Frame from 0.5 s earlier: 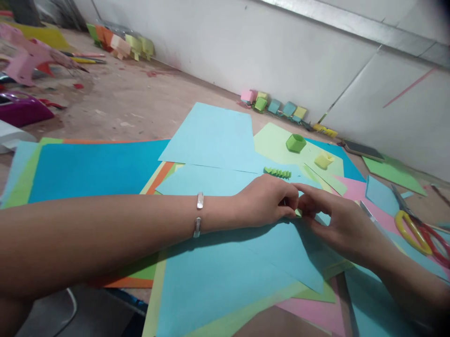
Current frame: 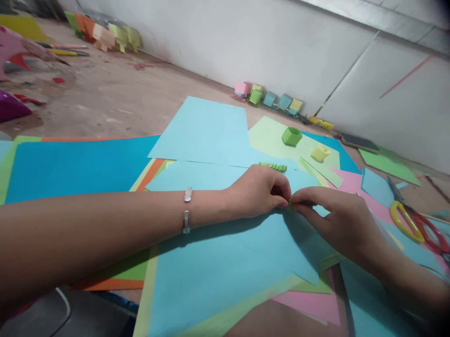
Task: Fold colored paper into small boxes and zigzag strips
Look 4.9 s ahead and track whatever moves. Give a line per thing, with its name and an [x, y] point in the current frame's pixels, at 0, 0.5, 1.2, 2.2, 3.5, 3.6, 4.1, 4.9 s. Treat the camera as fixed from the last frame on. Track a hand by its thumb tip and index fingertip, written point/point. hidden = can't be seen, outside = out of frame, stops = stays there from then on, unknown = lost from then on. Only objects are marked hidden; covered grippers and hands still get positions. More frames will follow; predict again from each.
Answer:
light green paper strip: [290, 203] [291, 203] [288, 206] [315, 199] [303, 186] [300, 185] [300, 186] [304, 209]
left hand: [281, 204]/[288, 203] [277, 201]/[290, 186] [280, 206]/[292, 190] [300, 200]/[299, 187] [287, 188]/[296, 186] [286, 189]/[292, 185] [283, 190]/[296, 186] [300, 209]/[290, 227]
right hand: [299, 202]/[294, 207] [298, 202]/[287, 209] [298, 201]/[288, 207] [331, 189]/[315, 189] [319, 182]/[308, 184] [322, 179]/[310, 183] [332, 181]/[317, 181] outside

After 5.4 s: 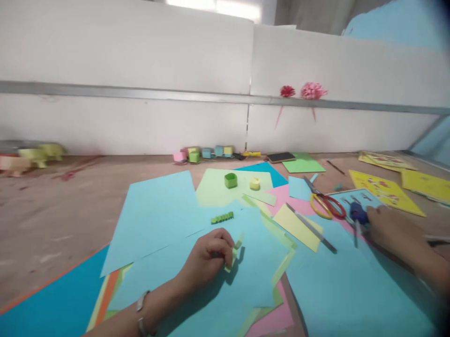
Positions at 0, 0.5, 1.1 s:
blue hot glue gun: [361, 215] [341, 238] [285, 264]
right hand: [365, 218]/[365, 222] [346, 261]/[349, 254] [278, 261]/[289, 271]

